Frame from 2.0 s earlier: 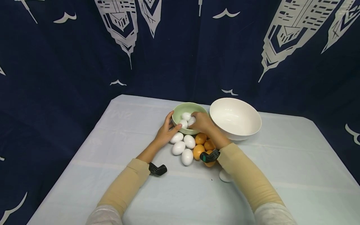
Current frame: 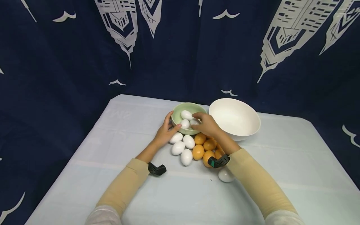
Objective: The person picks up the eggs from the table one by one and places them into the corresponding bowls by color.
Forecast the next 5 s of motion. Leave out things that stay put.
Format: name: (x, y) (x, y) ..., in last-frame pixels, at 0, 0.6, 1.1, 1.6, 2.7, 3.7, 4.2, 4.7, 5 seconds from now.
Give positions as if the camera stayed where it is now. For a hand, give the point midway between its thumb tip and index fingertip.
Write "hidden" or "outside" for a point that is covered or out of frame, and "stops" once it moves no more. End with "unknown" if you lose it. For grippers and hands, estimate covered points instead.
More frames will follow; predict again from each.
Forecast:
right hand: (196, 121) (201, 125) (209, 129) (215, 135) (228, 146) (237, 164) (235, 169) (235, 172) (235, 173)

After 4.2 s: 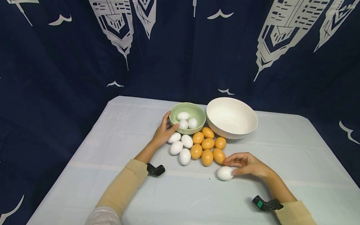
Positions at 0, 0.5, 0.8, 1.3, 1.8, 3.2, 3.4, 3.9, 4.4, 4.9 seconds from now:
white egg: (225, 173) (226, 173) (225, 173) (225, 173) (224, 172) (219, 156) (218, 152) (210, 145) (203, 136) (197, 129)
right hand: (233, 168) (232, 171) (232, 171) (231, 172) (231, 172) (226, 155) (224, 151) (217, 145) (209, 136) (203, 128)

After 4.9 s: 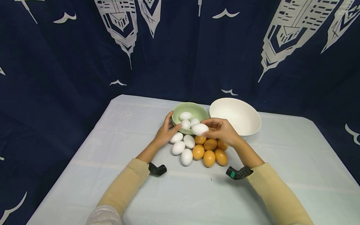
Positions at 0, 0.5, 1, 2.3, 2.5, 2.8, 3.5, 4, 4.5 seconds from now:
white egg: (200, 129) (195, 124) (191, 124) (186, 125) stops
right hand: (206, 129) (200, 123) (196, 123) (193, 125) (193, 125) (194, 126) (193, 134) (191, 142) (189, 151)

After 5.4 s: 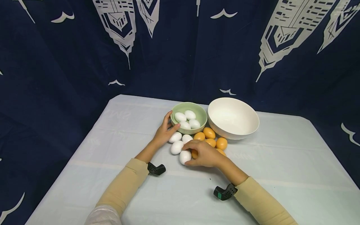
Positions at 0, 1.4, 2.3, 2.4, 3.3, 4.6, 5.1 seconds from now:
white egg: (185, 157) (181, 159) (183, 150) (183, 149) (187, 131) (188, 116) (187, 117)
right hand: (187, 157) (182, 160) (184, 152) (184, 150) (189, 131) (190, 116) (189, 116)

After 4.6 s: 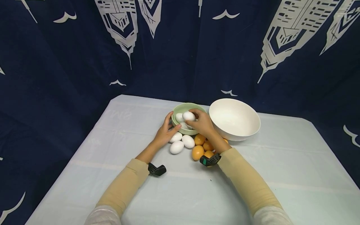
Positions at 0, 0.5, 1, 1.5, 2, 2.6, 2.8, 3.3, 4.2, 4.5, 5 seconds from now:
right hand: (191, 116) (190, 117) (191, 117) (190, 116) (191, 116) (192, 115) (193, 117) (191, 122) (186, 134) (183, 140) (179, 145)

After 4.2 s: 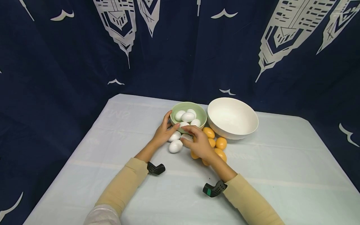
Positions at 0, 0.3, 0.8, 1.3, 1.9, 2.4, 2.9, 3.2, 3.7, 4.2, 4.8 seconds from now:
white egg: (175, 146) (175, 146) (175, 146) (174, 149) (173, 151) (174, 151) (176, 145) (176, 142) (180, 136) (186, 126) (190, 122)
right hand: (185, 133) (182, 139) (177, 143) (175, 149) (174, 151) (174, 151) (176, 146) (177, 142) (180, 136) (186, 124) (191, 119)

